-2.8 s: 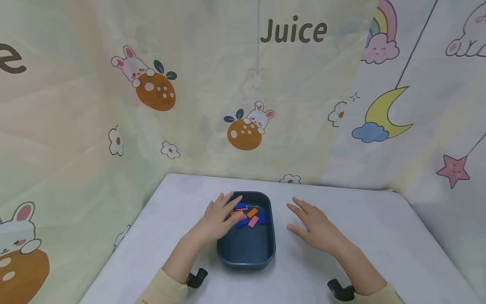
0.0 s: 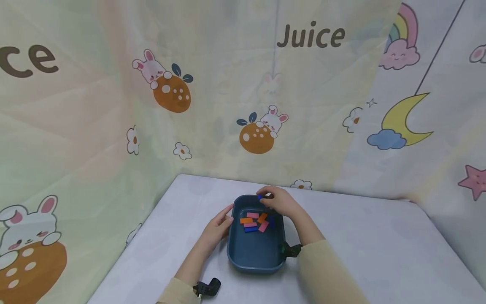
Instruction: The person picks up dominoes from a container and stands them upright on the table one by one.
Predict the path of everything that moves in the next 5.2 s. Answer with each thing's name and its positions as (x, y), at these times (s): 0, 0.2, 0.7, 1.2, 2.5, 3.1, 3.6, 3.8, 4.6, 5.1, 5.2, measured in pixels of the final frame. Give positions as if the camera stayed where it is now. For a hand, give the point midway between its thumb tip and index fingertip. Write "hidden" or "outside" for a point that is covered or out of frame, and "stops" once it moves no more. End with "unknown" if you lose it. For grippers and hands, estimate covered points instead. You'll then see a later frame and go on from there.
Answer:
blue domino: (260, 197) (276, 196) (306, 219) (309, 221) stops
right hand: (260, 199) (276, 199) (308, 216) (311, 220) (310, 210) (273, 198) (252, 203) (248, 206) (243, 218) stops

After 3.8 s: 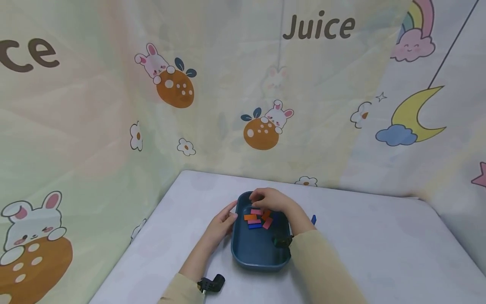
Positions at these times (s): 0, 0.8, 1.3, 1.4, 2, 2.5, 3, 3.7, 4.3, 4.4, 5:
orange domino: (250, 217) (250, 217) (247, 218) (247, 218) (247, 219) (247, 219) (249, 209) (275, 195) (317, 205) (320, 207) (323, 220)
right hand: (253, 203) (247, 215) (247, 217) (247, 218) (247, 221) (247, 221) (249, 213) (277, 194) (319, 204) (322, 206) (327, 218)

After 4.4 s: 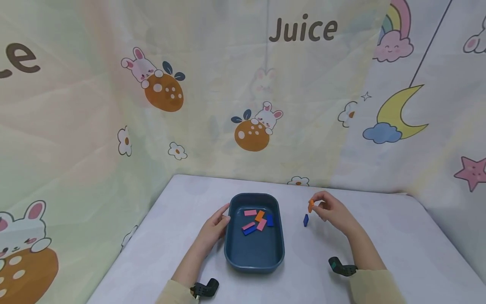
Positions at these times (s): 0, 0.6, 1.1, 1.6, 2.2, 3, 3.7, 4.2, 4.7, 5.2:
orange domino: (311, 206) (315, 218) stops
right hand: (313, 205) (318, 217) (318, 220) (318, 221) (319, 220) (293, 195) (253, 201) (244, 215) (241, 223) (242, 228)

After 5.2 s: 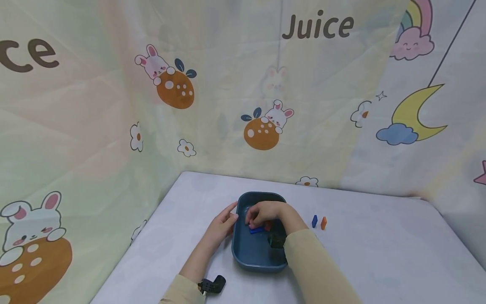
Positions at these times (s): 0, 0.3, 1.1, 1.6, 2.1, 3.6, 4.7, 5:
pink domino: (253, 225) (253, 224) (252, 221) (262, 206) (302, 199) (335, 223) stops
right hand: (250, 226) (251, 228) (252, 224) (261, 205) (302, 198) (337, 222) (339, 215) (326, 207)

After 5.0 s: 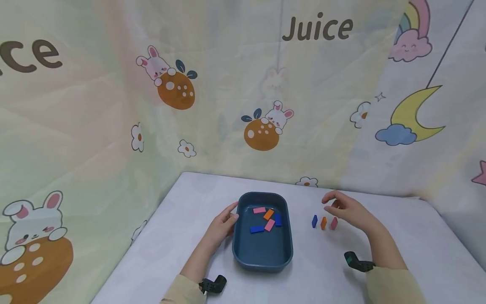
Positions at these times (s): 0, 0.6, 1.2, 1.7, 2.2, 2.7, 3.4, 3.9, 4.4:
blue domino: (257, 229) (257, 229) (257, 229) (255, 229) (252, 227) (250, 224) (251, 212) (263, 202) (295, 204)
right hand: (325, 206) (278, 202) (253, 217) (251, 228) (253, 230) (252, 226) (253, 213) (265, 205) (297, 204)

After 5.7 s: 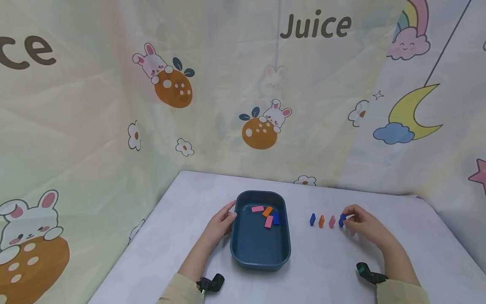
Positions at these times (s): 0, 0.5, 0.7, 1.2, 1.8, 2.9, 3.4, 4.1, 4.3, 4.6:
right hand: (346, 219) (345, 221) (345, 221) (343, 219) (345, 214) (286, 195) (260, 200) (250, 209) stops

